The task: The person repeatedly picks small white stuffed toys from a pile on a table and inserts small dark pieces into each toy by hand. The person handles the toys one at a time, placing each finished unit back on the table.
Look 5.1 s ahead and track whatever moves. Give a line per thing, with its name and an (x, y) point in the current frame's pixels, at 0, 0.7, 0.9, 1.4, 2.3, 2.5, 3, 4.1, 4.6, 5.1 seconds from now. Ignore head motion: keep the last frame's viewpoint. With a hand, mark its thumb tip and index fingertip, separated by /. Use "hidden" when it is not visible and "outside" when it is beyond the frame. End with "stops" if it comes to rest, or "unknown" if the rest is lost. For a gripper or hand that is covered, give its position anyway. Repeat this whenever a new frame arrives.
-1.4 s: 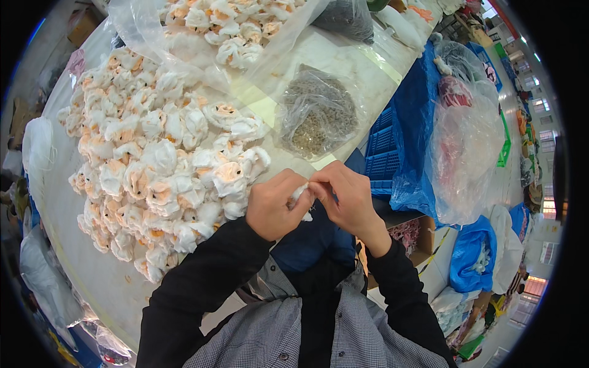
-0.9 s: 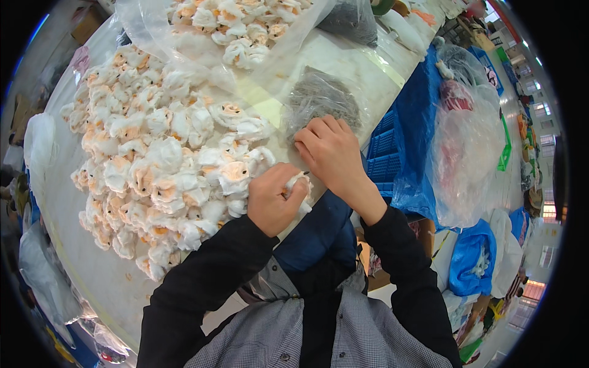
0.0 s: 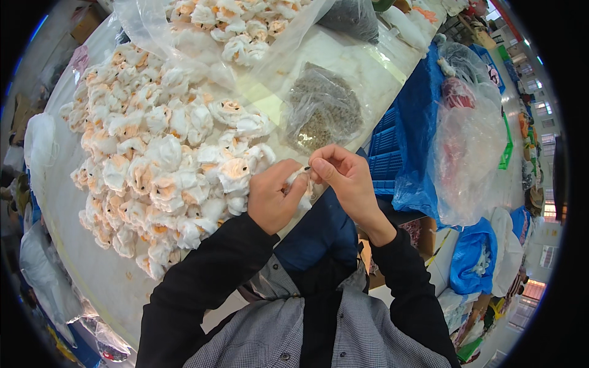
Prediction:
small white and peach stuffed toy: (300, 184) (301, 187) (301, 187) (301, 189) (302, 174) (303, 176) (306, 194) (292, 182) stops
left hand: (304, 176)/(301, 172) (305, 182)/(304, 177) (304, 184)/(304, 179) (309, 185)/(301, 182) (304, 180)/(304, 159) (306, 183)/(305, 164) (316, 194)/(315, 185) (299, 180)/(299, 176) stops
right hand: (316, 160)/(310, 163) (312, 175)/(315, 172) (313, 177)/(317, 174) (309, 179)/(314, 177) (320, 181)/(323, 173) (316, 183)/(321, 175) (322, 187)/(325, 184) (315, 137)/(316, 133) (318, 170)/(312, 169) (316, 176)/(315, 168)

